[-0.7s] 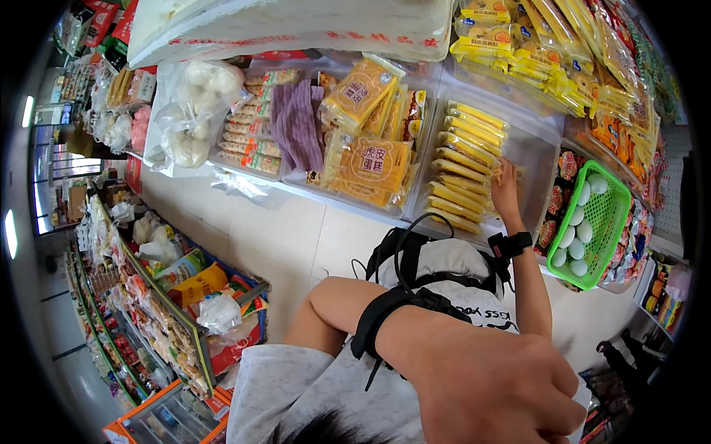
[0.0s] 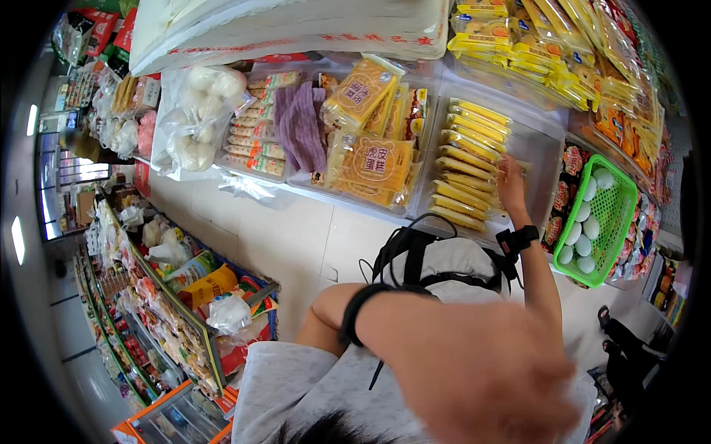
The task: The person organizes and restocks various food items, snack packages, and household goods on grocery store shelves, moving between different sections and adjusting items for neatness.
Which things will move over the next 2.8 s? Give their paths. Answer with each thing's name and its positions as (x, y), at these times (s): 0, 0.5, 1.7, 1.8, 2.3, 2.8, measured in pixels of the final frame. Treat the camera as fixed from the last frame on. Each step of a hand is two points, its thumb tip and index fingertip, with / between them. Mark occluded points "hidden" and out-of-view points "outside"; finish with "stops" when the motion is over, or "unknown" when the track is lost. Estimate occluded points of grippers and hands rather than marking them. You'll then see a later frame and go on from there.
left hand: (547, 371)/(542, 377) (455, 152)/(454, 132) (447, 153)/(445, 145) (447, 155)/(444, 147) (459, 146)/(451, 125) (474, 144)/(457, 112)
right hand: (501, 172)/(503, 155) (500, 160)/(502, 155) (489, 159)/(490, 145) (499, 151)/(495, 140) (500, 136)/(493, 134) (501, 122)/(489, 132)

